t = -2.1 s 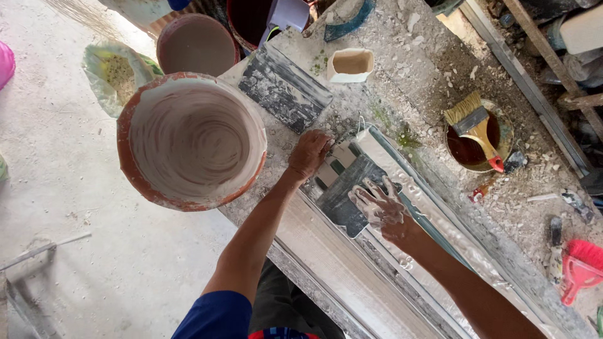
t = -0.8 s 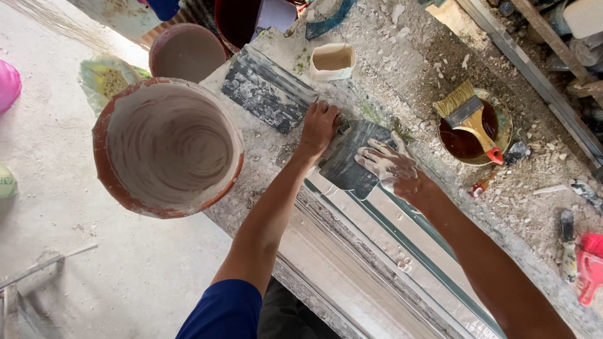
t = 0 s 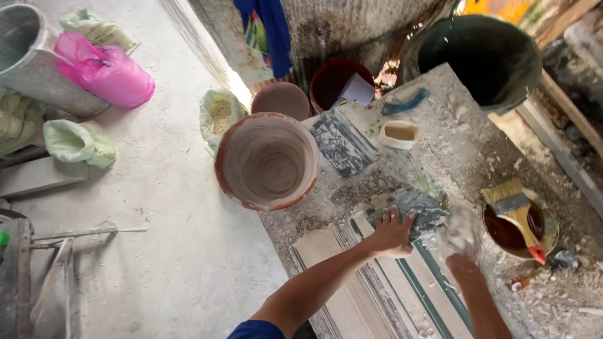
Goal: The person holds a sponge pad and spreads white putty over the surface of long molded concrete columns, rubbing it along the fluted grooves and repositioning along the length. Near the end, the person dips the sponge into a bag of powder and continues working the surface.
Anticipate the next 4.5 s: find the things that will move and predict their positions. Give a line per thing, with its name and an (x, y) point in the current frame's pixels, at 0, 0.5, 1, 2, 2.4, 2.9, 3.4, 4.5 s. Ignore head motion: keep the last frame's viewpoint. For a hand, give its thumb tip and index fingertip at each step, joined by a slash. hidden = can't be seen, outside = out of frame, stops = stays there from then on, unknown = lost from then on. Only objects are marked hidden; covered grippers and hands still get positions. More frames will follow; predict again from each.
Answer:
dark gray putty scraper plate: (410, 214) (419, 205) (411, 223) (430, 259) (459, 303) outside outside outside
left hand: (409, 247)/(411, 208) (426, 238)/(409, 210) (424, 251)/(409, 217) (439, 288)/(429, 250) (472, 338)/(457, 292) outside outside outside
right hand: (432, 232)/(429, 217) (421, 201)/(409, 190) (421, 225)/(404, 211) (453, 253)/(431, 237) (484, 296)/(461, 278) outside outside outside

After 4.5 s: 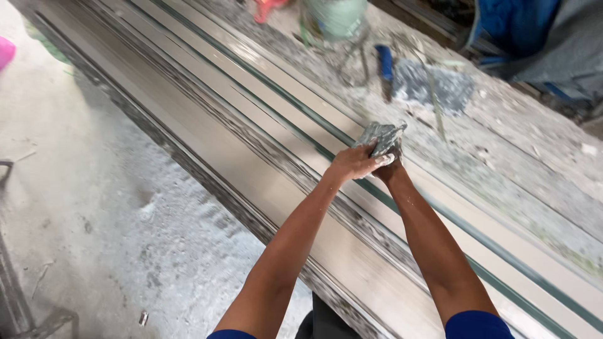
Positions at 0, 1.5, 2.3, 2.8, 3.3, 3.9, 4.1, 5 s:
dark gray putty scraper plate: (379, 142) outside outside (282, 200) (128, 115) (76, 37) (88, 12) outside
left hand: (395, 156)/(376, 136) outside outside/(600, 325) (264, 218)/(272, 207) (112, 132)/(121, 123) (57, 51)/(68, 44) (72, 18)/(82, 16) outside
right hand: (389, 121)/(376, 124) (596, 317)/(581, 319) outside (471, 150)/(446, 144) (293, 48)/(275, 55) outside outside outside

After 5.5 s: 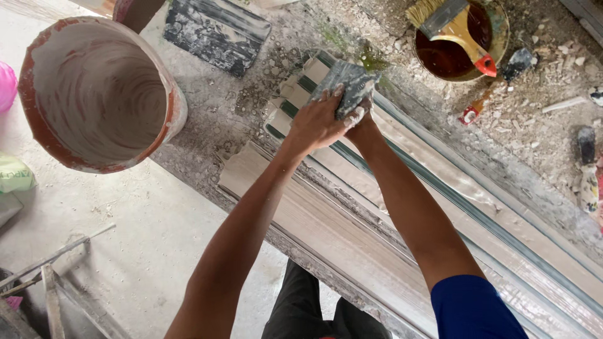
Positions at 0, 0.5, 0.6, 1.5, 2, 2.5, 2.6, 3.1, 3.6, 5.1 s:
dark gray putty scraper plate: (343, 91) (418, 150) (434, 163) (587, 274) outside outside outside outside outside outside
left hand: (359, 114)/(340, 86) (434, 176)/(408, 143) (452, 190)/(425, 155) outside/(572, 259) outside outside outside outside outside outside
right hand: (337, 79)/(328, 95) (413, 138)/(401, 149) (431, 151)/(418, 161) (594, 262)/(571, 264) outside outside outside outside outside outside

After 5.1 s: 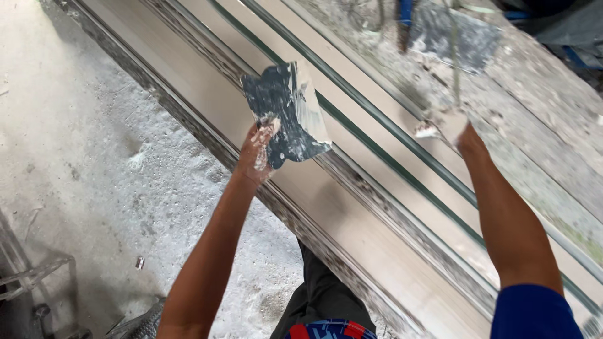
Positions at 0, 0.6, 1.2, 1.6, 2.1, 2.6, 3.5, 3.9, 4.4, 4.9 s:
dark gray putty scraper plate: (285, 114) (280, 23) (273, 18) (280, 2) (313, 35) (390, 95) (520, 219) (570, 270) outside (517, 312)
left hand: (271, 128)/(272, 116) (266, 49)/(273, 29) (281, 27)/outside (281, 8)/outside (321, 39)/(312, 26) (411, 103)/(391, 88) (565, 254)/(521, 220) outside/(575, 271) outside (492, 329)/(490, 306)
right hand: (426, 109)/(417, 115) (327, 21)/(335, 6) (264, 49)/(267, 20) (263, 29)/(265, 7) (299, 60)/(301, 41) (373, 112)/(378, 96) (496, 226)/(501, 215) (526, 269)/(530, 260) outside outside/(561, 281)

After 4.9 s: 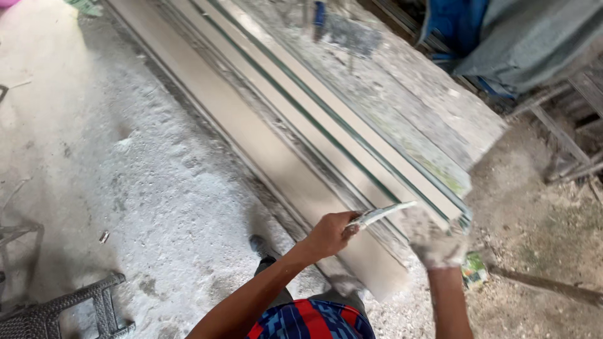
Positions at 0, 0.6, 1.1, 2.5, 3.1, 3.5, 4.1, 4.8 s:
dark gray putty scraper plate: (379, 215) (249, 107) (193, 34) outside outside outside outside outside
left hand: (360, 227)/(364, 215) (235, 114)/(240, 105) (179, 13)/(184, 15) (15, 4)/outside outside outside outside outside
right hand: (453, 213)/(426, 209) (267, 36)/(248, 52) (216, 5)/(213, 27) (252, 30)/(232, 32) outside outside outside outside

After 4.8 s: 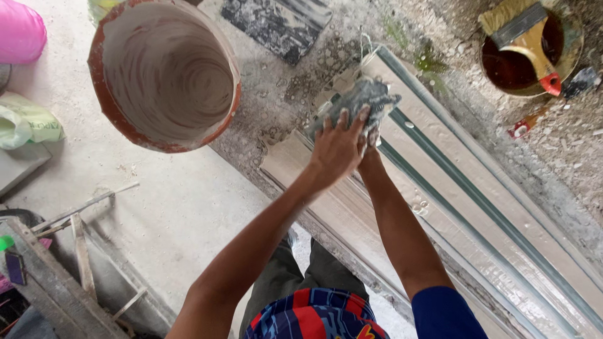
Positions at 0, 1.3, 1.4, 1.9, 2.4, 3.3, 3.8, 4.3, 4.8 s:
dark gray putty scraper plate: (354, 111) (394, 148) (407, 161) (472, 211) (532, 273) outside outside outside outside
left hand: (366, 141)/(367, 111) (405, 183)/(401, 145) (419, 195)/(415, 158) (492, 244)/(483, 205) (553, 317)/(544, 279) outside outside outside outside
right hand: (374, 98)/(351, 88) (366, 166)/(376, 141) (377, 176)/(387, 151) (436, 214)/(447, 191) (491, 272)/(500, 251) outside outside outside outside

